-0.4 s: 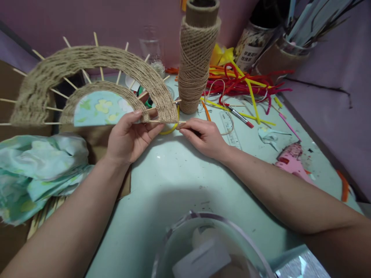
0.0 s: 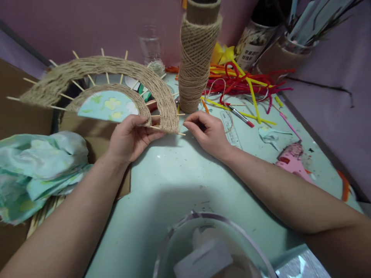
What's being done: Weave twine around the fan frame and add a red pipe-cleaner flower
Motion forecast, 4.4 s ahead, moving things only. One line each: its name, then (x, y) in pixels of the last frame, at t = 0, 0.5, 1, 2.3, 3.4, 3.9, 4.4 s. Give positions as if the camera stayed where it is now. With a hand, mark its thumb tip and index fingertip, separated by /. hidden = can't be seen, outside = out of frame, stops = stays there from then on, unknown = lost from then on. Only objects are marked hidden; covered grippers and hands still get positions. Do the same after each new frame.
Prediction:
twine-woven fan frame: (104, 91) (113, 93) (122, 95) (108, 104) (133, 126) (151, 134) (152, 138)
white flip-lid drink bottle: (212, 250) (212, 250) (212, 250) (212, 250) (212, 250) (212, 250) (213, 265)
left hand: (148, 119)/(150, 115) (148, 124)/(157, 116) (150, 128)/(162, 118) (149, 150)/(158, 145) (137, 164)/(155, 157) unknown
right hand: (186, 123)/(185, 126) (189, 122)/(186, 125) (191, 118)/(189, 121) (190, 123)/(188, 124) (185, 134)/(183, 142) (179, 131)/(187, 137) (178, 134)/(185, 139)

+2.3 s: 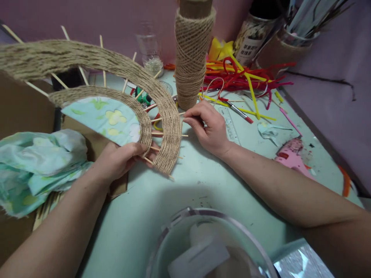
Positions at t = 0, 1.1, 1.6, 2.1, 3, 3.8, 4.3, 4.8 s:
twine-woven fan frame: (104, 100) (130, 122) (148, 130) (149, 134) (151, 134) (153, 142) (149, 145) (150, 147)
white flip-lid drink bottle: (210, 248) (210, 248) (210, 248) (207, 256) hidden outside hidden hidden
left hand: (146, 146)/(156, 141) (134, 160)/(153, 153) unknown
right hand: (187, 119)/(185, 120) (182, 130)/(180, 138) (175, 126)/(184, 133) (175, 129)/(182, 135) (176, 132)/(184, 137) (176, 135)/(184, 140) (173, 135)/(181, 140) (171, 134)/(181, 140)

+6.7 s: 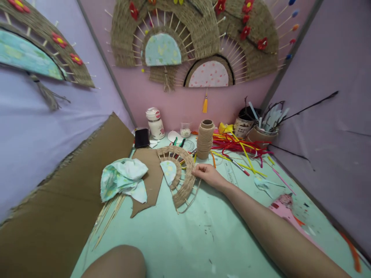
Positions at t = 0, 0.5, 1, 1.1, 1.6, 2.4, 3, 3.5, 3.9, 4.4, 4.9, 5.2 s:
twine-woven fan frame: (178, 175) (178, 175) (183, 149) (184, 139) (170, 163) (162, 165) (165, 166) (166, 167) (168, 169) (168, 168) (169, 168) (172, 169)
right hand: (192, 171)/(197, 176) (192, 171)/(198, 175) (204, 152)/(208, 160) (206, 147)/(210, 155) (189, 156)/(196, 163) (207, 170)/(214, 172) (198, 162)/(206, 164) (198, 162)/(205, 165) (195, 164)/(202, 167) (193, 166)/(198, 168) (195, 165)/(199, 168) (195, 164)/(199, 166)

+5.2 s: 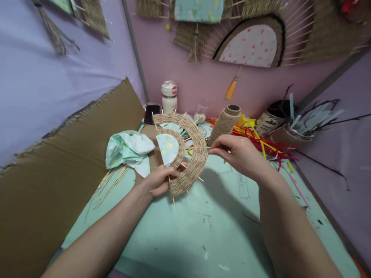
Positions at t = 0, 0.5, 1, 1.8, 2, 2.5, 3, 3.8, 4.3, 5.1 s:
twine-woven fan frame: (181, 151) (182, 152) (184, 153) (180, 158) (179, 161) (179, 164) stops
left hand: (179, 176)/(187, 167) (178, 178)/(187, 169) (177, 180)/(186, 172) (173, 161)/(187, 157) (174, 161)/(187, 160) (173, 162)/(184, 165) (173, 157)/(184, 166) (172, 156)/(179, 167) stops
right hand: (210, 150)/(214, 154) (215, 147)/(216, 151) (213, 148)/(212, 153) (210, 154)/(205, 156) (211, 150)/(208, 153) (215, 152)/(216, 157) (215, 157)/(219, 159) (217, 153)/(215, 157) (216, 151)/(215, 155) (212, 149)/(215, 153)

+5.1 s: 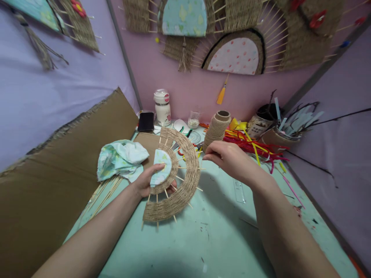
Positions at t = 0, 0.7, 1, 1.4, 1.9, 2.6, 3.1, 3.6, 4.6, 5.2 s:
twine-woven fan frame: (174, 173) (176, 177) (176, 177) (177, 182) (177, 186) (178, 185) (177, 194) (173, 195) (177, 208) (181, 218)
left hand: (166, 165)/(174, 175) (167, 170)/(176, 182) (167, 170)/(176, 182) (170, 173)/(177, 189) (169, 178)/(178, 192) (170, 177)/(176, 180) (170, 172)/(177, 177) (170, 173)/(175, 178) (178, 183)/(182, 183) (184, 193)/(185, 195)
right hand: (205, 155)/(208, 159) (207, 156)/(206, 160) (207, 156)/(206, 160) (210, 158)/(210, 162) (207, 160)/(209, 163) (207, 158)/(207, 163) (207, 161)/(207, 166) (205, 160)/(205, 164) (209, 160)/(207, 162) (223, 150)/(220, 147)

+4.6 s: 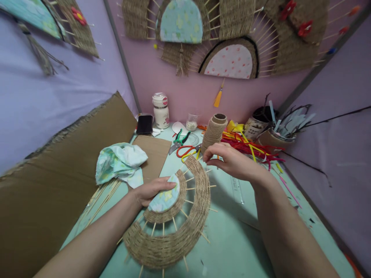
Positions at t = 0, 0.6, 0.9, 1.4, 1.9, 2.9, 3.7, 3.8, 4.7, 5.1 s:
twine-woven fan frame: (176, 210) (180, 220) (182, 221) (191, 226) (198, 225) stops
spool of jute twine: (213, 132) (213, 132) (213, 132) (227, 136) (233, 134) (191, 168) (169, 144) (171, 145) (191, 164) (175, 148)
left hand: (177, 185)/(181, 185) (182, 195)/(184, 197) (186, 199)/(190, 198) (193, 200)/(195, 198) (177, 173)/(176, 165) (160, 159)/(168, 157) (145, 151)/(154, 150) (148, 152)/(156, 150) (160, 160)/(167, 158) (152, 155)/(160, 153)
right hand: (207, 162)/(205, 163) (220, 152)/(217, 149) (229, 137)/(228, 131) (224, 135)/(227, 122) (234, 126)/(237, 125) unknown

